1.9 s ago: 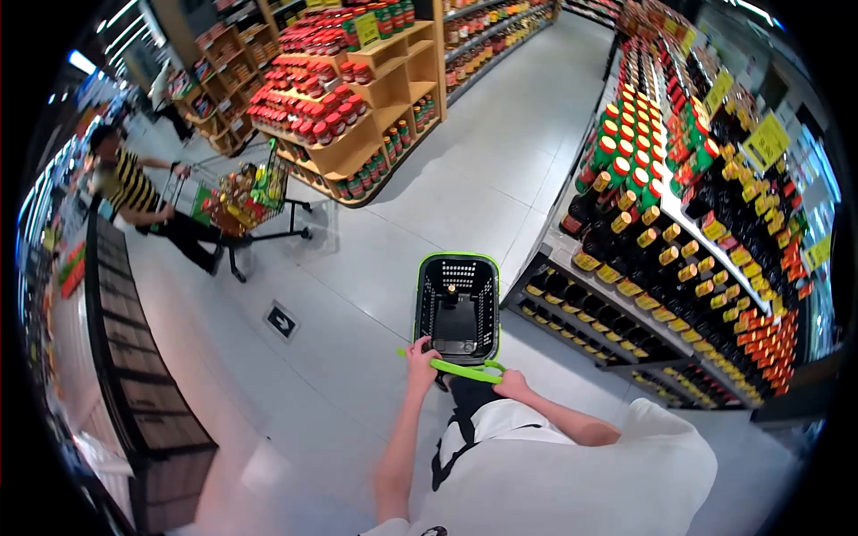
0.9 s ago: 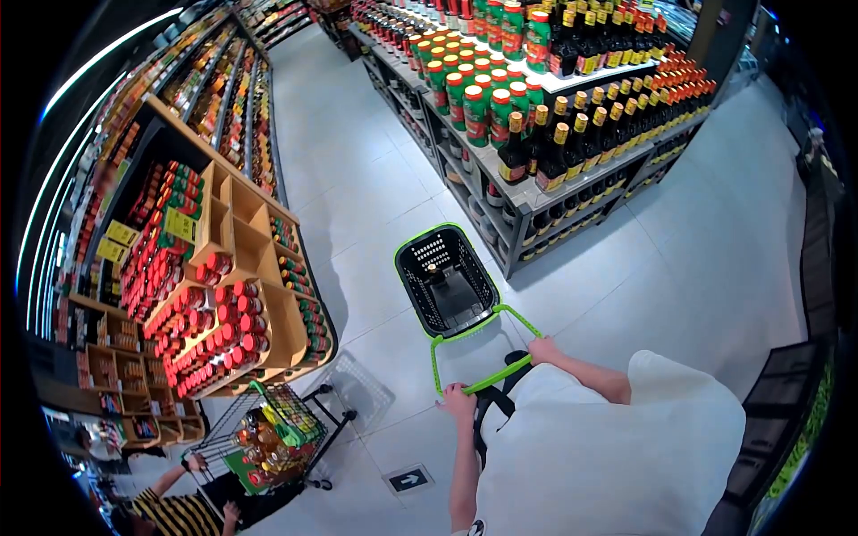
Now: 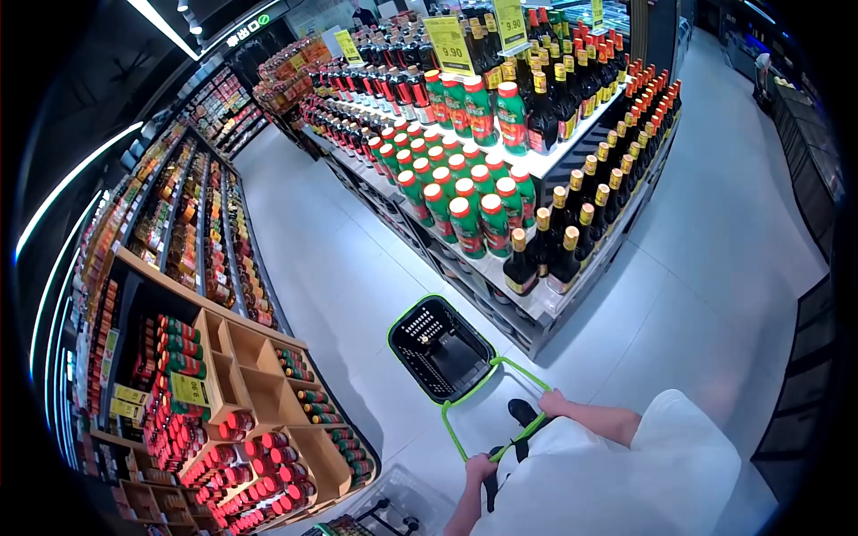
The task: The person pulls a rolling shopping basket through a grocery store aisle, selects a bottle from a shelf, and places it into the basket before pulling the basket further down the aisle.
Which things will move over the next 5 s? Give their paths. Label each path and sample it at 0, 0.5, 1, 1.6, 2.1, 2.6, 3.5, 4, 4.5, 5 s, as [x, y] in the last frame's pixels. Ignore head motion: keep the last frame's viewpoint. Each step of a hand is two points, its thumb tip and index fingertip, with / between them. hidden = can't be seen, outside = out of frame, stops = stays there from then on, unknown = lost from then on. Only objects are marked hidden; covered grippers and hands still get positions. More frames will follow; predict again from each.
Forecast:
black and green rolling shopping basket: [441, 348] [410, 317] [379, 297] [369, 288] [362, 266] [358, 240] [330, 224] [319, 216] [317, 202] [311, 184]
left hand: [496, 462]/[492, 458] [459, 430]/[458, 429] [410, 407]/[410, 402] [399, 384]/[398, 382] [394, 358]/[394, 357] [384, 316]/[382, 314] [348, 289]/[348, 291] [332, 280]/[330, 283] [328, 250]/[324, 256] [321, 222]/[318, 227]
right hand: [548, 414]/[547, 410] [512, 392]/[511, 389] [460, 367]/[460, 363] [443, 342]/[442, 340] [439, 319]/[438, 318] [429, 282]/[428, 280] [389, 255]/[389, 255] [365, 249]/[365, 248] [361, 227]/[361, 229] [350, 201]/[350, 203]

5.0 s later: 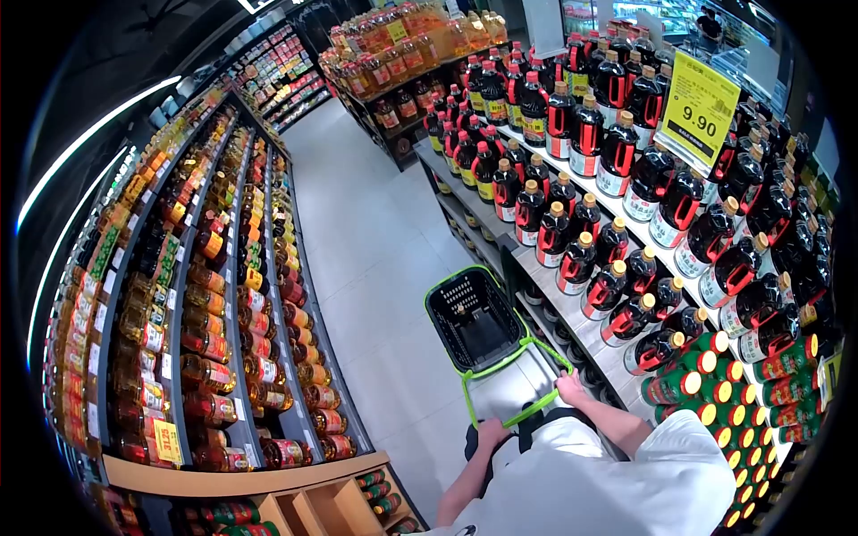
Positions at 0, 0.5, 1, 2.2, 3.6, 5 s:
black and green rolling shopping basket: [475, 319] [445, 287] [428, 270] [425, 222] [384, 197] [369, 162]
left hand: [509, 430]/[499, 429] [467, 393]/[461, 394] [445, 366]/[442, 365] [445, 304]/[438, 305] [379, 271]/[379, 272] [337, 215]/[339, 215]
right hand: [560, 391]/[558, 391] [529, 363]/[526, 365] [510, 338]/[506, 339] [498, 281]/[497, 280] [427, 252]/[430, 251] [373, 214]/[377, 216]

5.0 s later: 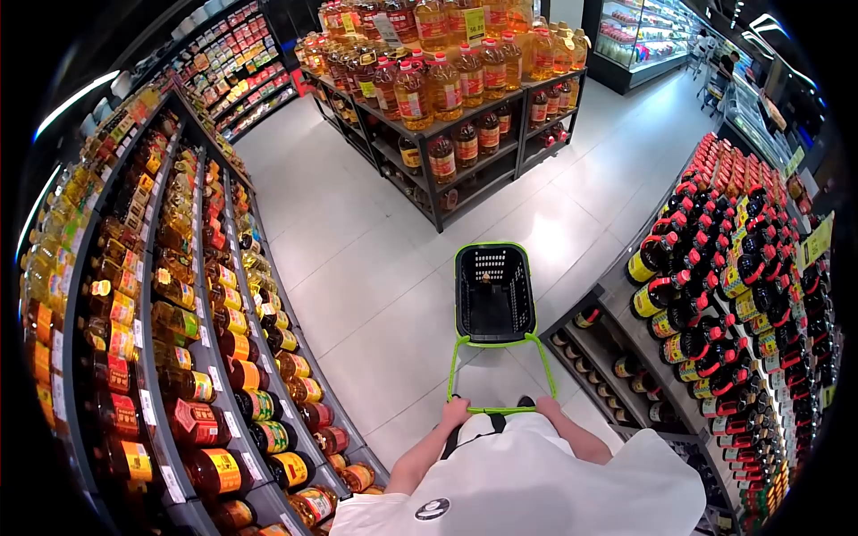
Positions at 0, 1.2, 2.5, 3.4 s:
black and green rolling shopping basket: [493, 293] [491, 236] [470, 183] [480, 161]
left hand: [471, 413]/[468, 408] [448, 324]/[449, 320] [397, 229]/[402, 227] [413, 178]/[416, 178]
right hand: [537, 407]/[538, 406] [502, 343]/[505, 344] [439, 265]/[442, 266] [441, 214]/[445, 219]

